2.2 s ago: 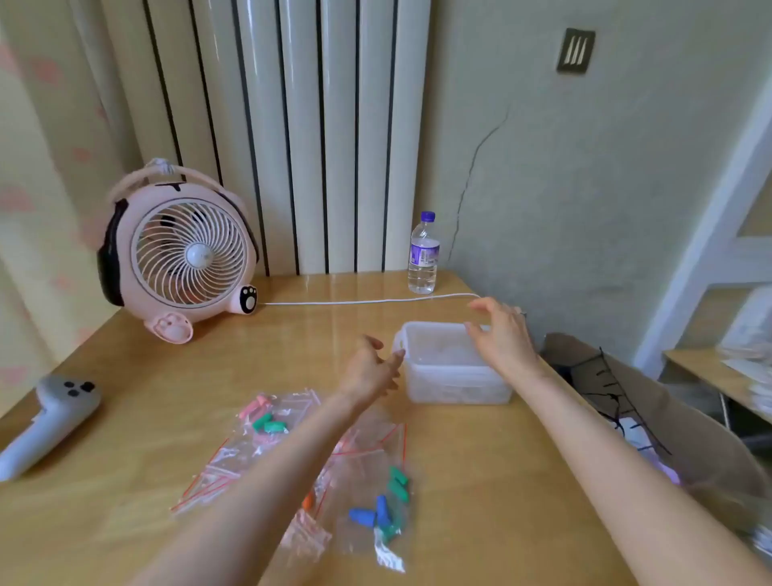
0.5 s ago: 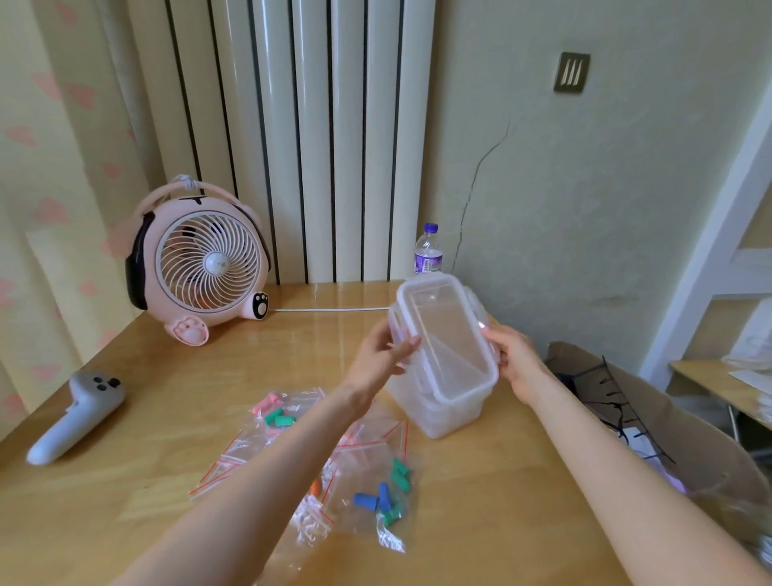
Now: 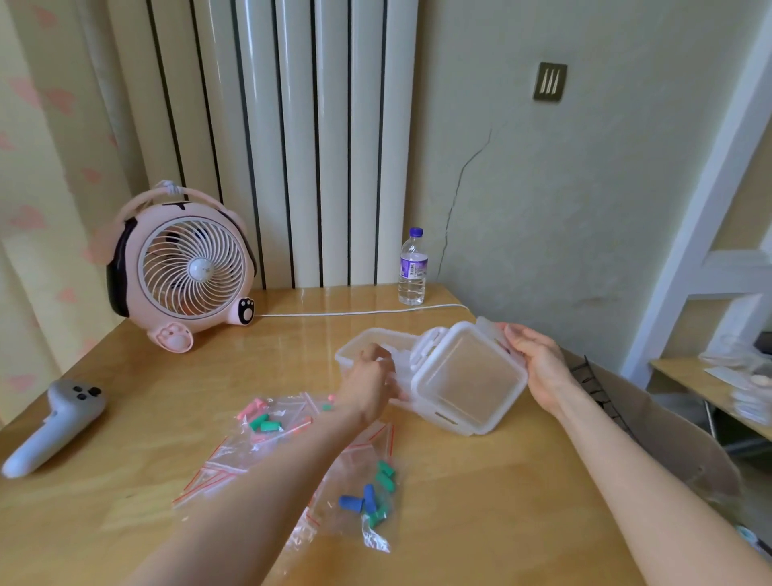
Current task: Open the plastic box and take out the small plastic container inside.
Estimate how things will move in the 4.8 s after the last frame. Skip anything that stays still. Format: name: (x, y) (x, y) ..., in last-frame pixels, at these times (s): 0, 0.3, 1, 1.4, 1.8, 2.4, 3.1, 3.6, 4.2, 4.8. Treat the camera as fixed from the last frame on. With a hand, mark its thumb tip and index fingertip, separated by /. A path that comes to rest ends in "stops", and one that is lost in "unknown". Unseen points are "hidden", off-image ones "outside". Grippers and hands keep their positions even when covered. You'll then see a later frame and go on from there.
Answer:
large translucent plastic box: (388, 369) (345, 325) (361, 337) (428, 333) (452, 346) (446, 342) (442, 335) (445, 326) (467, 321) (488, 351)
translucent box lid: (468, 377) (450, 376) (435, 382) (454, 401) (454, 401) (454, 401) (454, 401) (441, 406) stops
pile of small clear plastic cases: hidden (362, 324) (378, 334) (438, 342) (451, 349) (438, 380) (443, 385) (443, 390) (440, 394) (438, 395)
left hand: (393, 387)/(392, 376) (362, 340)/(355, 343) (391, 360)/(368, 349) (434, 378)/(427, 340) (435, 420)/(432, 396) (443, 427)/(389, 375) (400, 406)/(411, 393) (415, 417)/(418, 407) (385, 402)/(389, 390) (383, 404)/(389, 389)
right hand: (504, 328)/(492, 325) (475, 336)/(469, 321) (457, 401)/(433, 395) (455, 341)/(450, 343) (479, 342)/(489, 340) (461, 374)/(480, 326) (465, 362)/(483, 314) (470, 353)/(489, 308) (483, 337)/(517, 315) (520, 339)/(527, 360)

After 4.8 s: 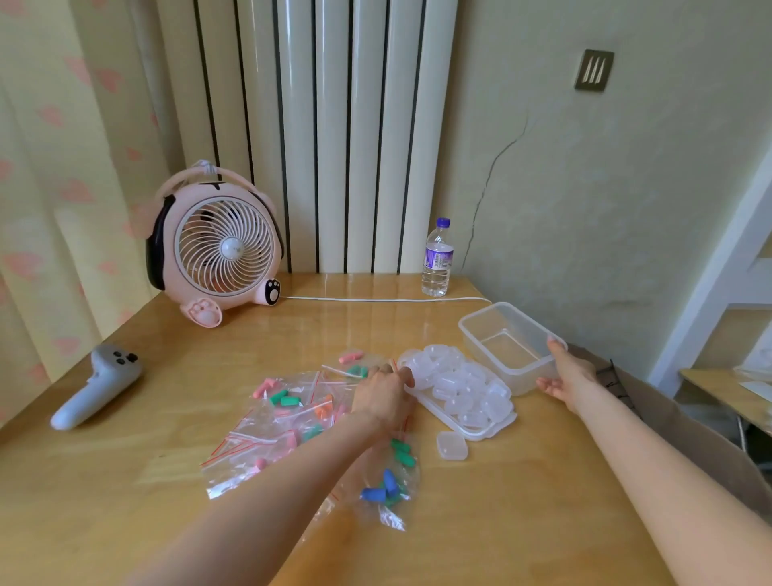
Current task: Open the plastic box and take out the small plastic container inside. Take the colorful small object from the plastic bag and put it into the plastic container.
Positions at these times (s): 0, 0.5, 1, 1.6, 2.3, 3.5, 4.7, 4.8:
large translucent plastic box: (511, 346) (480, 336) (492, 341) (514, 377) stops
translucent box lid: (461, 399) (457, 404) (452, 412) (447, 420) (425, 418) stops
pile of small clear plastic cases: (458, 385) (454, 389) (452, 398) (447, 407) (438, 400) stops
small clear zip bag: hidden hidden hidden hidden (322, 448) (318, 418) (321, 439) (315, 445)
pair of orange earplugs: hidden hidden hidden hidden (321, 460) (324, 435) (326, 460) (317, 466)
left hand: (403, 390)/(409, 376) (414, 418)/(427, 394) (395, 396)/(392, 383) (402, 397)/(391, 373) (338, 451)/(328, 398) (323, 388)/(326, 394) (332, 400)/(322, 402) (333, 402)/(324, 404)
right hand: (546, 336)/(551, 358) (502, 348)/(511, 348) (519, 360)/(504, 347) (562, 398)/(539, 394) (348, 416)/(342, 406) (343, 395)/(346, 382) (342, 410)/(332, 400) (336, 418)/(336, 408)

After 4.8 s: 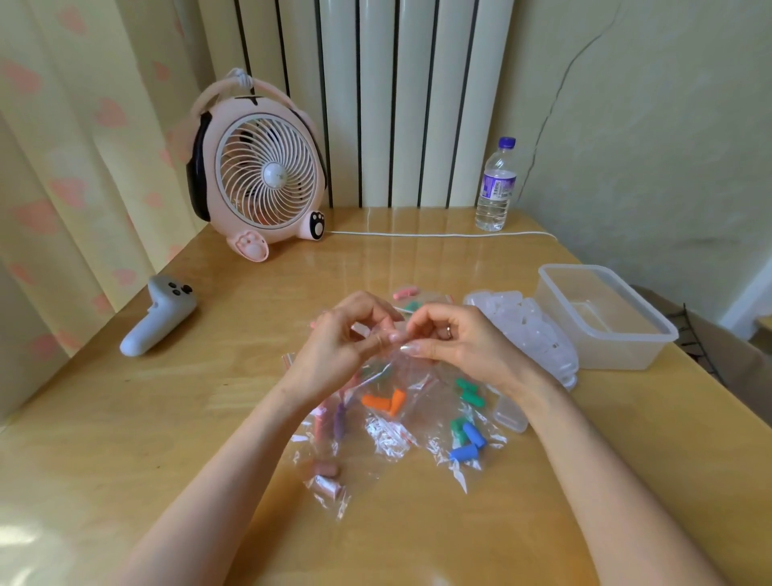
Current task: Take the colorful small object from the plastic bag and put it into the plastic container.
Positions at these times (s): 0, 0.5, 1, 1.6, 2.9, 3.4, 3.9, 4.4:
small clear zip bag: (386, 379) (411, 372) (411, 328) (418, 327) (454, 303) (425, 303) stops
pair of orange earplugs: (384, 401) (412, 399) (419, 332) (418, 326) (380, 392) (380, 394) (401, 344) (437, 397)
left hand: (401, 336)/(391, 338) (392, 326)/(382, 337) (382, 302)/(378, 316) (379, 338)/(382, 351) (402, 358)/(398, 348) (358, 389)/(392, 383) (414, 363)/(399, 344) (454, 422)/(439, 380)
right hand: (402, 353)/(404, 342) (415, 331)/(415, 320) (431, 332)/(432, 310) (446, 316)/(449, 311) (480, 299)/(488, 288) (467, 306)/(468, 296) (484, 338)/(491, 334) (508, 351)/(490, 353)

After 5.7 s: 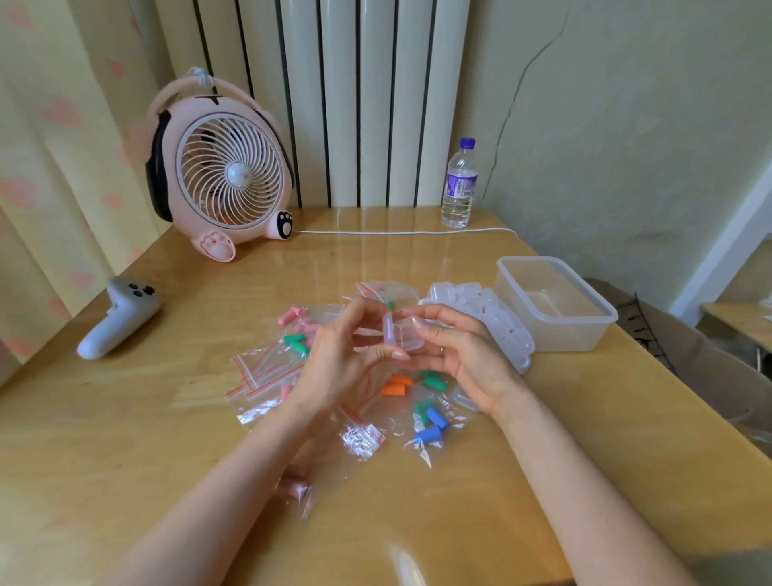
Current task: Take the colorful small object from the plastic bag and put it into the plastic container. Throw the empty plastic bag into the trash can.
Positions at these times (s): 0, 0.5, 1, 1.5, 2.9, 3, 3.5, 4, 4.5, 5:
small clear plastic case: (404, 332) (366, 322) (397, 343) (397, 339) (550, 299) stops
small clear zip bag: (388, 294) (388, 294) (388, 294) (388, 294) (388, 294) (388, 294) (397, 291) (410, 291) (529, 324) outside
pair of orange earplugs: (397, 385) (397, 386) (403, 349) (400, 340) (550, 299) stops
left hand: (415, 354)/(390, 323) (372, 323)/(348, 305) (401, 362)/(382, 333) (405, 359)/(380, 324) (398, 335)/(394, 327) (389, 328)/(386, 322) (395, 303)/(390, 296) (413, 302)/(407, 289) (510, 317)/(506, 313) (623, 408)/(634, 405)
right hand: (409, 328)/(400, 317) (389, 400)/(387, 382) (399, 360)/(401, 347) (415, 313)/(414, 311) (545, 317)/(548, 306) (549, 321)/(552, 313) (480, 320)/(472, 317) (447, 316)/(433, 307) (555, 315)/(548, 309) outside

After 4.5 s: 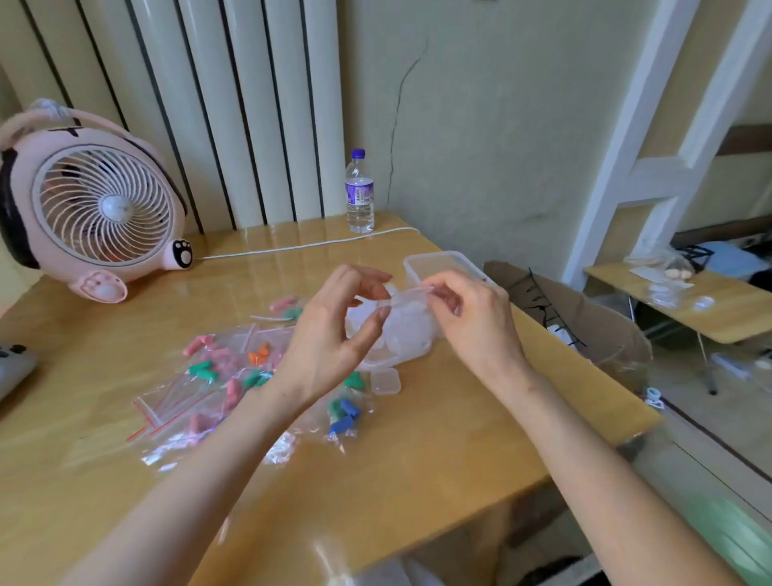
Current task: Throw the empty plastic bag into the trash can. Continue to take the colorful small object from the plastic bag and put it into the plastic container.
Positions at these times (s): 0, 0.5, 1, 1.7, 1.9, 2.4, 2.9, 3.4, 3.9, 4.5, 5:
small clear zip bag: (408, 308) (703, 495) outside hidden hidden hidden hidden hidden hidden hidden hidden
zip bag with blue earplugs: (339, 413) (339, 413) (339, 413) (339, 413) (339, 413) (339, 413) (337, 404) (317, 377) (257, 326) (217, 339) (248, 331)
zip bag with green earplugs: (355, 381) (355, 381) (355, 381) (355, 381) hidden hidden hidden (339, 372) (291, 362) (240, 329) (240, 329)
zip bag with green earplugs: (335, 410) (335, 410) (335, 410) (335, 410) (335, 409) (336, 408) (336, 406) (337, 404) (292, 376) (261, 362) (261, 362)
zip bag with brown earplugs: (209, 507) (209, 507) (209, 507) (209, 507) (209, 507) (209, 507) (209, 507) (209, 507) (209, 507) (206, 501) (217, 401)
left hand: (387, 305)/(386, 302) (493, 364)/(501, 359) (510, 393)/(519, 391) (474, 377)/(479, 365) (404, 362)/(406, 346) (312, 346)/(319, 336) (323, 361)/(307, 351) (295, 333)/(294, 342) (223, 307)/(224, 305) (192, 305)/(190, 306) (229, 309)/(229, 314)
right hand: (432, 297)/(425, 293) (729, 515)/(726, 511) outside (573, 358)/(563, 351) (452, 360)/(443, 352) (319, 407)/(335, 390) (335, 434)/(328, 399) (348, 385)/(346, 364) (290, 383)/(292, 354) (236, 474)/(213, 463) (238, 385)/(242, 386)

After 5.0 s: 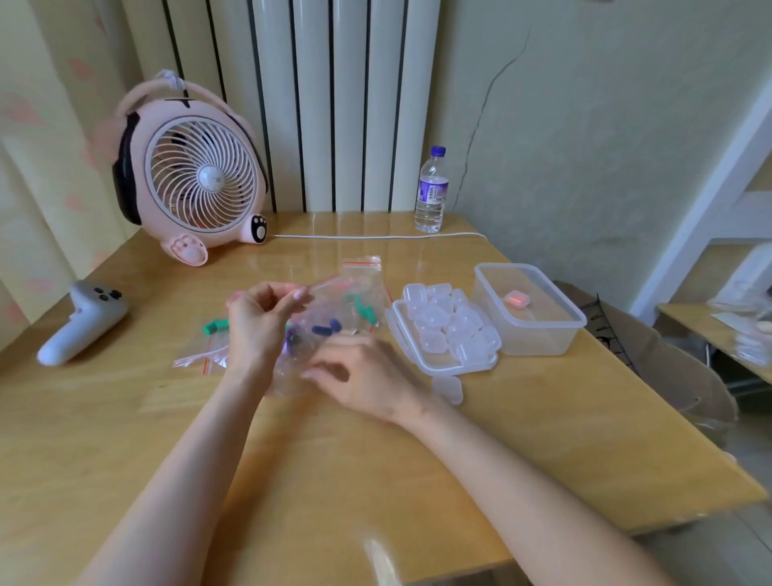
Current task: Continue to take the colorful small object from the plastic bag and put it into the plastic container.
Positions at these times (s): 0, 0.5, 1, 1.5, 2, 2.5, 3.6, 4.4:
zip bag with blue earplugs: (322, 314) (349, 349) (349, 354) (354, 362) (363, 377) (395, 351) (383, 350) (380, 335)
zip bag with green earplugs: (364, 307) (387, 312) (362, 307) hidden hidden hidden (340, 306) (340, 306)
zip bag with brown earplugs: (285, 377) (258, 376) stops
left hand: (306, 289)/(306, 294) (366, 332)/(349, 340) (372, 339)/(350, 339) (362, 329)/(350, 317) (380, 333)/(363, 332) (367, 315)/(349, 339) (351, 322)/(337, 338) (350, 335)/(351, 355)
right hand: (305, 365)/(307, 367) (429, 301)/(420, 297) (388, 299)/(361, 289) (371, 321)/(359, 316) (382, 345)/(378, 324) (394, 329)/(400, 318) (412, 349)/(404, 340) (411, 327)/(411, 323)

